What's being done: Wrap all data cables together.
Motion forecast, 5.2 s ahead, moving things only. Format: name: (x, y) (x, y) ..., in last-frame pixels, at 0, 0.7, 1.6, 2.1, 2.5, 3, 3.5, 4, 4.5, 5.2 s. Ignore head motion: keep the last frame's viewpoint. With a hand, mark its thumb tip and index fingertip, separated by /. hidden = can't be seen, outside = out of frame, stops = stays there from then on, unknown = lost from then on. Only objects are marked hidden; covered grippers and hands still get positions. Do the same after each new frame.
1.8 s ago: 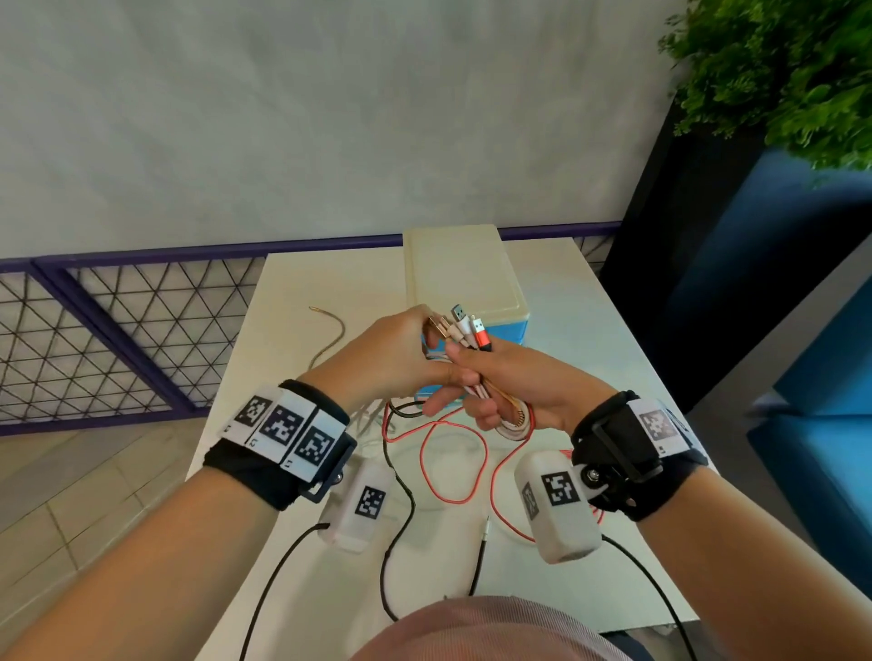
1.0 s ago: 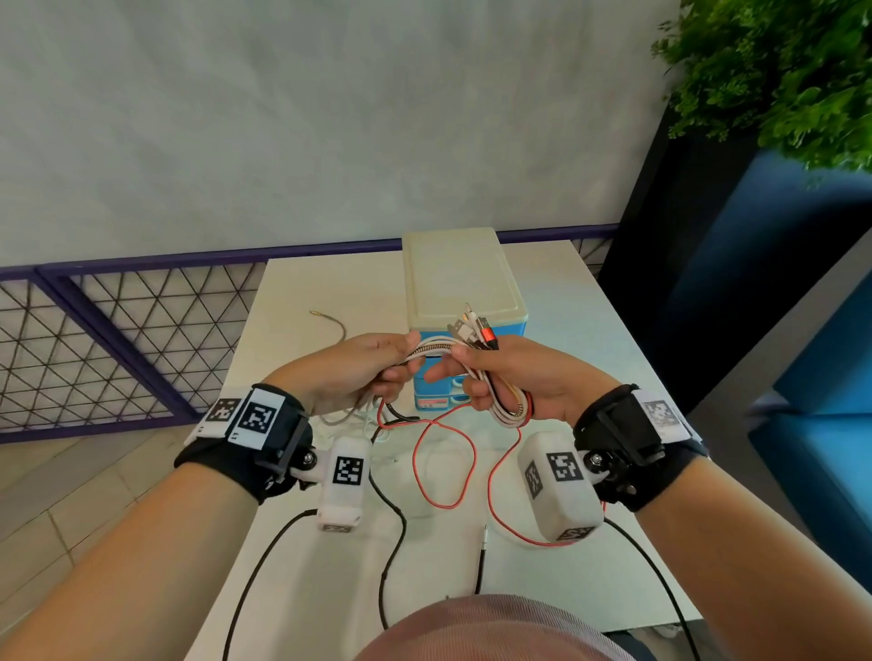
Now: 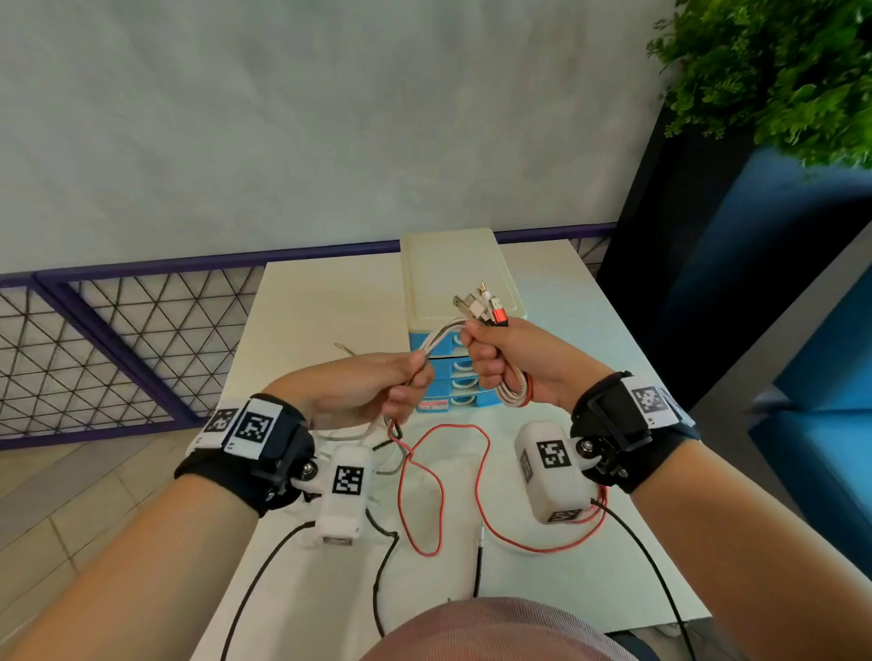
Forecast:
bundle of white, red and black data cables: (493, 349) (484, 339) (496, 331) (505, 349) (525, 346) (493, 356) (487, 381) (478, 383) (479, 393) (511, 345)
left hand: (426, 349)/(419, 383) (478, 339)/(467, 355) (508, 366)/(491, 406) (472, 390)/(472, 426) (449, 391)/(453, 426) (451, 329)/(445, 346) (441, 344)/(444, 361) (448, 350)/(432, 340) (446, 369)/(430, 344) (385, 410)/(381, 417)
right hand: (466, 319)/(466, 339) (492, 286)/(465, 313) (486, 267)/(488, 295) (514, 256)/(508, 289) (540, 252)/(531, 282) (457, 313)/(444, 339) (442, 372)/(429, 374) (436, 382)/(423, 375) (438, 395)/(420, 395) (478, 305)/(473, 310)

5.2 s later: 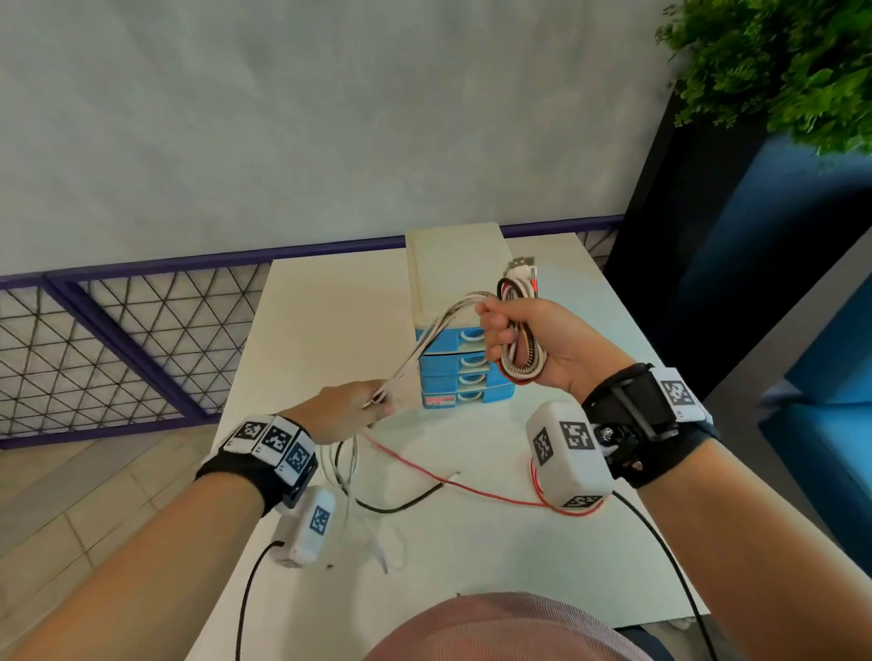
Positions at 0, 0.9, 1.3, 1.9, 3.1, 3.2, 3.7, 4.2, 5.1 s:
bundle of white, red and black data cables: (519, 341) (526, 328) (533, 335) (556, 335) (513, 343) (512, 346) (480, 349) (482, 351) (498, 331)
left hand: (393, 406)/(389, 414) (346, 343)/(355, 362) (327, 328)/(324, 350) (298, 395)/(302, 382) (423, 310)/(417, 351) (419, 320)/(425, 356) (458, 323)/(462, 352) (428, 360)/(403, 361) (502, 368)/(491, 397)
right hand: (486, 301)/(481, 306) (505, 290)/(498, 291) (518, 294)/(509, 296) (545, 299)/(535, 297) (468, 324)/(462, 336) (467, 323)/(461, 334) (454, 286)/(443, 326) (434, 308)/(433, 335) (489, 274)/(490, 298)

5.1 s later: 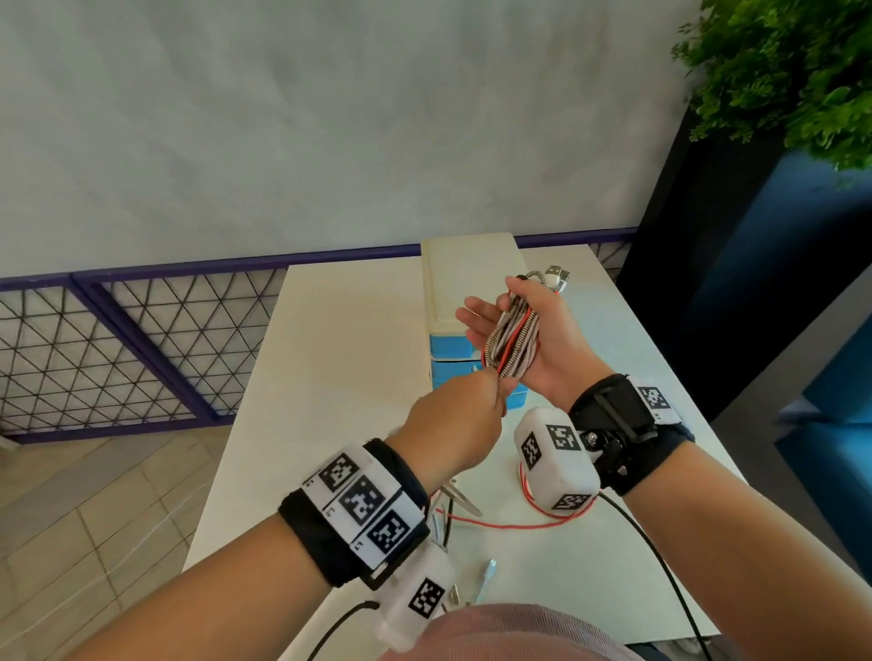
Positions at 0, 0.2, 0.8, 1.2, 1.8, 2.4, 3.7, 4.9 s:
bundle of white, red and black data cables: (512, 338) (514, 334) (506, 325) (507, 353) (530, 343) (532, 327) (499, 342) (499, 369)
left hand: (515, 375)/(503, 404) (503, 336)/(502, 411) (487, 324)/(495, 405) (494, 338)/(490, 404) (433, 448)/(436, 456) (393, 442)/(394, 449) (519, 377)/(508, 392) (479, 357)/(462, 330)
right hand: (504, 282)/(505, 305) (498, 285)/(496, 298) (505, 260)/(486, 281) (511, 263)/(505, 292) (536, 262)/(537, 286) (534, 239)/(539, 265) (494, 247)/(504, 274) (463, 327)/(446, 346)

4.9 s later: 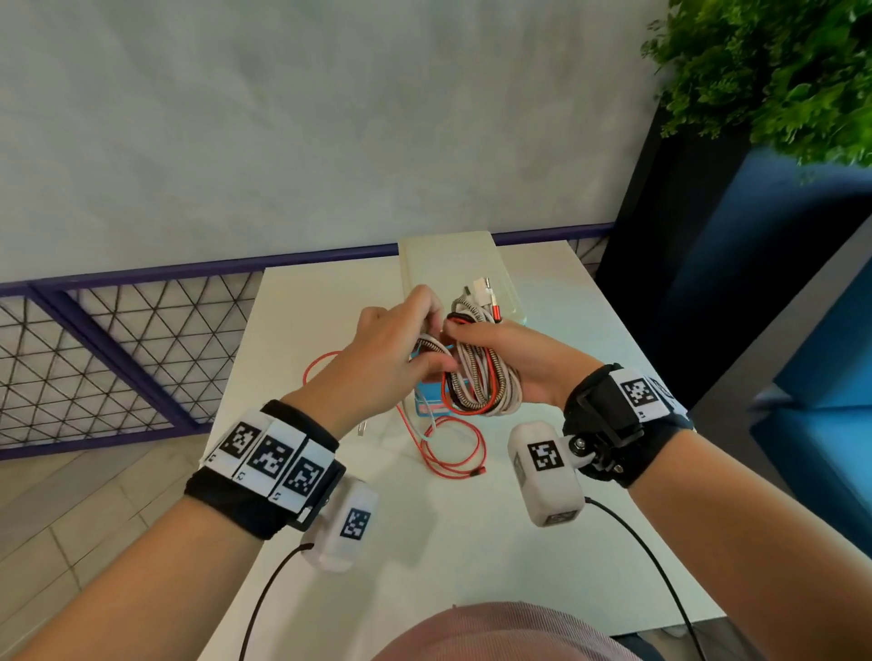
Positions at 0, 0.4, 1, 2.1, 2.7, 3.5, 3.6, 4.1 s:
bundle of white, red and black data cables: (477, 371) (469, 387) (479, 368) (484, 368) (478, 380) (483, 370) (483, 372) (472, 383)
left hand: (457, 358)/(438, 333) (449, 369)/(428, 318) (424, 342)/(438, 347) (420, 342)/(426, 372) (417, 342)/(411, 364) (413, 362)/(418, 399) (419, 361)/(417, 398) (466, 362)/(453, 366)
right hand: (440, 328)/(424, 348) (432, 381)/(411, 389) (436, 355)/(417, 337) (452, 350)/(456, 363) (437, 372)/(438, 369) (443, 345)/(443, 346) (444, 346)/(444, 350) (448, 324)/(415, 357)

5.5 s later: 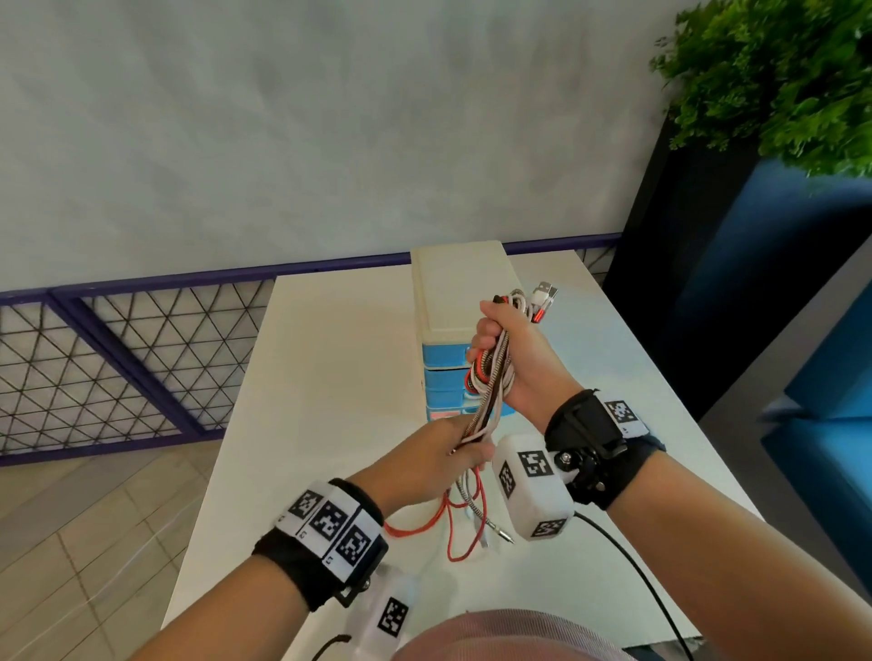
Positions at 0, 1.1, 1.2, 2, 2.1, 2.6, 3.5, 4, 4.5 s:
bundle of white, red and black data cables: (496, 361) (524, 345) (533, 335) (493, 340) (501, 339) (529, 346) (481, 430) (489, 429) (479, 433)
left hand: (489, 444)/(492, 448) (410, 427)/(398, 431) (389, 435)/(381, 436) (487, 380)/(482, 388) (494, 382)/(483, 400) (457, 413)/(448, 451) (451, 416)/(440, 399) (415, 342)/(426, 424) (429, 385)/(418, 404)
right hand: (479, 306)/(497, 321) (518, 297)/(526, 301) (528, 285)/(538, 289) (488, 302)/(493, 299) (497, 297)/(503, 297) (517, 301)/(520, 299) (440, 427)/(433, 418) (451, 430)/(447, 434) (437, 423)/(436, 425)

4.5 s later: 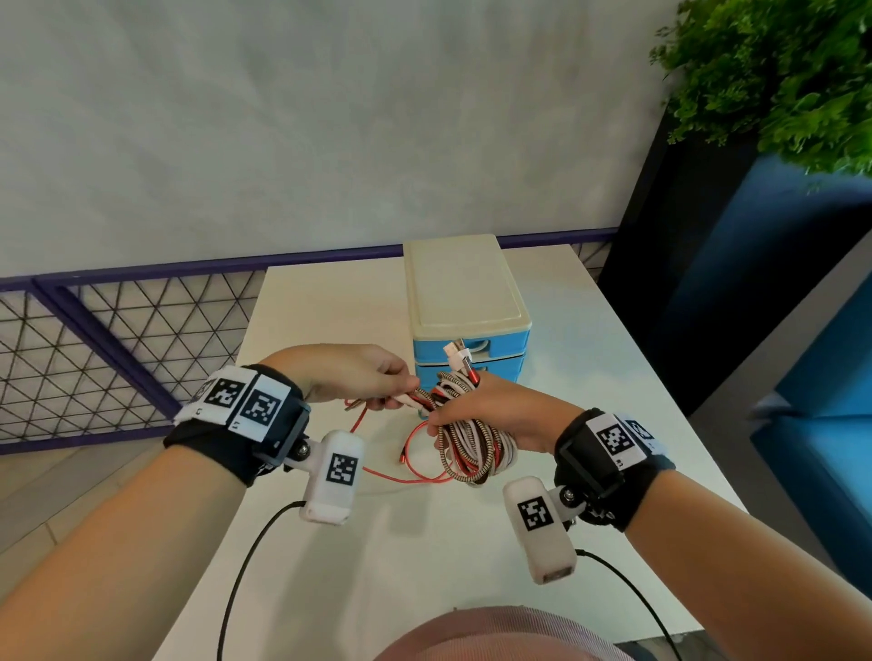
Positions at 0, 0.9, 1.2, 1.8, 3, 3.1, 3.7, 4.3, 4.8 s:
bundle of white, red and black data cables: (469, 432) (478, 429) (469, 430) (521, 399) (532, 355) (534, 353) (487, 382) (484, 386) (468, 375)
left hand: (419, 382)/(407, 402) (436, 379)/(422, 397) (429, 374)/(417, 391) (382, 346)/(374, 397) (341, 335)/(336, 376) (328, 331)/(318, 374) (420, 334)/(436, 262) (427, 359)/(427, 389) (443, 345)/(448, 367)
right hand: (426, 422)/(424, 424) (436, 419)/(428, 417) (425, 418)/(419, 410) (486, 378)/(482, 386) (519, 332)/(517, 333) (523, 329)/(522, 330) (454, 360)/(451, 365) (455, 374)/(461, 362) (441, 340)/(444, 345)

